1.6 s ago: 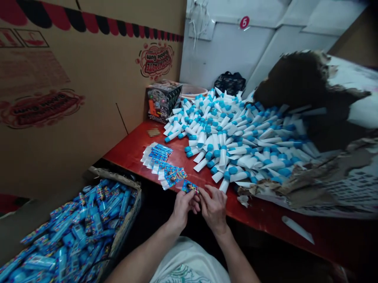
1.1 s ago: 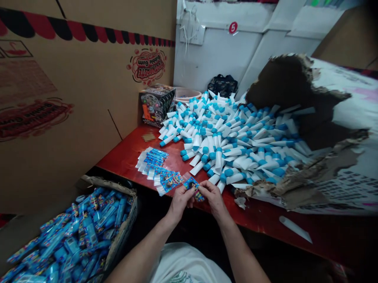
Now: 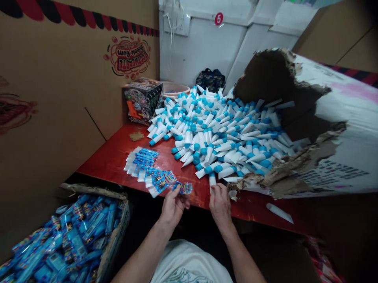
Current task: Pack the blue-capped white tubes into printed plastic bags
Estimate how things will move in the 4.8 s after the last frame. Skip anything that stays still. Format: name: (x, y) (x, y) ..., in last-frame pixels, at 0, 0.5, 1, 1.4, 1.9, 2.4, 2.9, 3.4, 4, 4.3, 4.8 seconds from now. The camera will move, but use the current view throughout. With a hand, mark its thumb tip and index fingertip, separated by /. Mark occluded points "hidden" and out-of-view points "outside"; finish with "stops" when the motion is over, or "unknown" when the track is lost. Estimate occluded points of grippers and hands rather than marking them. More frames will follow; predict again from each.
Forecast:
blue printed plastic bag: (182, 189) (165, 192) (170, 193) (170, 188) (165, 181) (170, 190) (169, 200) (121, 210) hidden hidden hidden
blue-capped white tube: (212, 180) (212, 187) (193, 202) (188, 200) (179, 191) (177, 191) (171, 200) (122, 209) hidden hidden hidden
blue printed plastic bag: hidden hidden hidden hidden hidden hidden hidden (165, 181) (180, 188) (181, 182) (180, 186)
left hand: (182, 185)/(184, 190) (164, 186)/(167, 189) (166, 187)/(170, 191) (175, 186)/(181, 186) (167, 181)/(182, 182) (174, 191)/(177, 191) (164, 193)/(167, 195) (123, 203)/(126, 200) (147, 206)/(150, 201) (177, 195)/(180, 196) (180, 186)/(183, 187)
right hand: (213, 191)/(210, 186) (215, 195)/(215, 186) (201, 213)/(194, 205) (194, 209)/(191, 202) (185, 196)/(182, 197) (183, 193)/(182, 202) (171, 208)/(171, 213) (159, 196)/(159, 191) (184, 192)/(180, 191) (187, 185)/(184, 183) (187, 192)/(181, 189)

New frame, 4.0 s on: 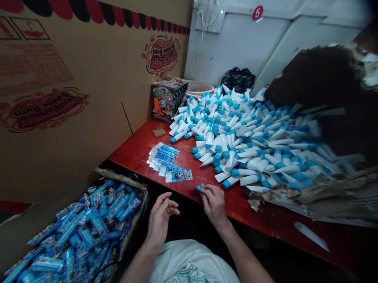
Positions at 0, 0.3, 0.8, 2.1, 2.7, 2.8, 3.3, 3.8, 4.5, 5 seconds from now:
blue printed plastic bag: (200, 188) (201, 182) (202, 186) (180, 170) (181, 174) (182, 175) (185, 177) (184, 178) (185, 183) (148, 189)
blue-capped white tube: hidden hidden hidden (214, 157) (207, 179) (208, 182) (217, 189) (206, 189) (190, 187) (148, 189)
left hand: (169, 200)/(170, 195) (200, 194)/(200, 196) (203, 186)/(204, 188) (178, 165)/(180, 170) (182, 170)/(183, 173) (183, 171)/(183, 173) (186, 173)/(185, 175) (191, 175)/(195, 174) (183, 173)/(186, 173) (154, 188)/(153, 184)
right hand: (203, 193)/(200, 191) (208, 186)/(205, 184) (208, 193)/(202, 189) (211, 157)/(210, 156) (214, 184)/(215, 179) (215, 188)/(216, 183) (229, 197)/(230, 192) (213, 196)/(213, 193) (196, 195)/(195, 201) (202, 183)/(201, 182)

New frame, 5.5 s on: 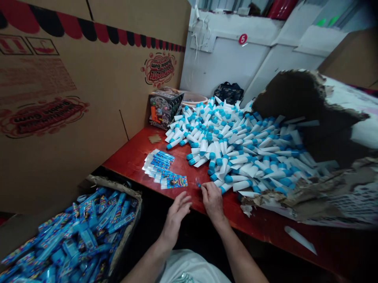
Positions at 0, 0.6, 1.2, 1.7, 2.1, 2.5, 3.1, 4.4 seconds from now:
blue printed plastic bag: (199, 185) (195, 193) (189, 185) (181, 184) (180, 184) (182, 185) (184, 182) hidden
blue-capped white tube: hidden hidden (225, 161) (212, 183) (204, 197) (202, 199) (196, 193) hidden
left hand: (190, 203)/(188, 193) (196, 191)/(196, 190) (189, 178)/(188, 181) (180, 178)/(181, 180) (181, 181)/(180, 181) (186, 182)/(189, 182) (192, 184)/(194, 182) (156, 212)/(158, 205)
right hand: (202, 187)/(200, 190) (200, 193)/(201, 201) (222, 167)/(224, 157) (218, 191)/(217, 180) (215, 208)/(210, 196) (210, 208)/(205, 198) (196, 196)/(197, 193) (182, 203)/(179, 194)

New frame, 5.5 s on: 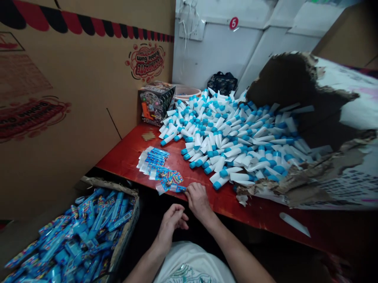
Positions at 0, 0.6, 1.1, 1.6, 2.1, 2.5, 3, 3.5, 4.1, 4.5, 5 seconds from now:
blue printed plastic bag: (176, 189) (190, 177) (190, 177) (193, 171) (192, 171) (187, 175) (184, 174) (172, 174) (169, 176) stops
blue printed plastic bag: hidden hidden (189, 181) (185, 183) (182, 192) stops
blue-capped white tube: hidden hidden hidden hidden hidden hidden hidden (193, 169) (186, 180) (187, 183) (186, 186)
left hand: (183, 209)/(184, 211) (192, 186)/(194, 189) (190, 179)/(190, 178) (182, 170)/(185, 172) (183, 174)/(185, 175) (188, 175)/(189, 176) (181, 168)/(181, 174) (170, 170)/(172, 172) (170, 171)/(170, 174) (172, 173)/(172, 175) (173, 173)/(173, 174)
right hand: (188, 191)/(187, 194) (199, 183)/(195, 181) unknown

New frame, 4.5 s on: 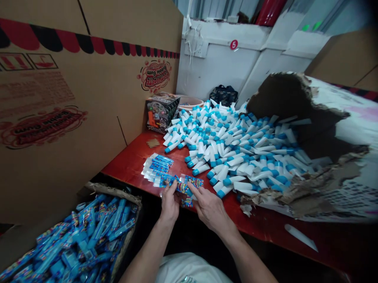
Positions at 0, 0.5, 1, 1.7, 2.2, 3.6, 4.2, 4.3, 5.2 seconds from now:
blue printed plastic bag: (177, 185) (177, 185) (174, 182) (180, 193) (181, 199) hidden hidden hidden hidden
blue printed plastic bag: (187, 200) (187, 200) (187, 200) hidden hidden (193, 208) (178, 189) (177, 187) (175, 191)
blue-capped white tube: (193, 191) (192, 194) (191, 195) (189, 201) (183, 201) hidden hidden hidden hidden
blue-capped white tube: hidden hidden hidden hidden hidden (204, 170) (202, 169) (202, 169) (196, 201)
left hand: (178, 180)/(178, 182) (179, 180)/(179, 181) (179, 184)/(182, 186) (180, 184)/(182, 186) (178, 192)/(179, 191) (189, 201)/(189, 200) (176, 184)/(178, 188) (174, 183)/(176, 187) (171, 187)/(174, 188)
right hand: (197, 200)/(188, 183) (195, 202)/(188, 183) (192, 202)/(192, 194) (193, 207)/(192, 215) (183, 206)/(183, 210) (198, 210)/(196, 209) (197, 178)/(195, 173) (201, 173)/(198, 168) (196, 206)/(192, 191)

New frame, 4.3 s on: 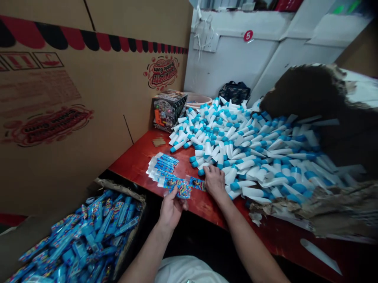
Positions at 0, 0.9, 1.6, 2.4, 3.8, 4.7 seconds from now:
blue printed plastic bag: (181, 189) (179, 192) (180, 197) (180, 195) hidden hidden
blue printed plastic bag: (197, 184) (197, 184) (197, 184) (197, 184) (195, 183) (189, 192)
blue-capped white tube: (208, 171) (200, 208) (196, 209) (189, 206) hidden hidden
left hand: (178, 185)/(180, 189) (175, 189)/(178, 190) (176, 193)/(184, 191) (184, 195)/(188, 191) (142, 207)/(147, 200) (194, 197)/(195, 198)
right hand: (207, 175)/(203, 169) (200, 211)/(196, 195) (194, 211)/(189, 195) (192, 205)/(191, 213) (202, 185)/(202, 189) (198, 201)/(196, 200)

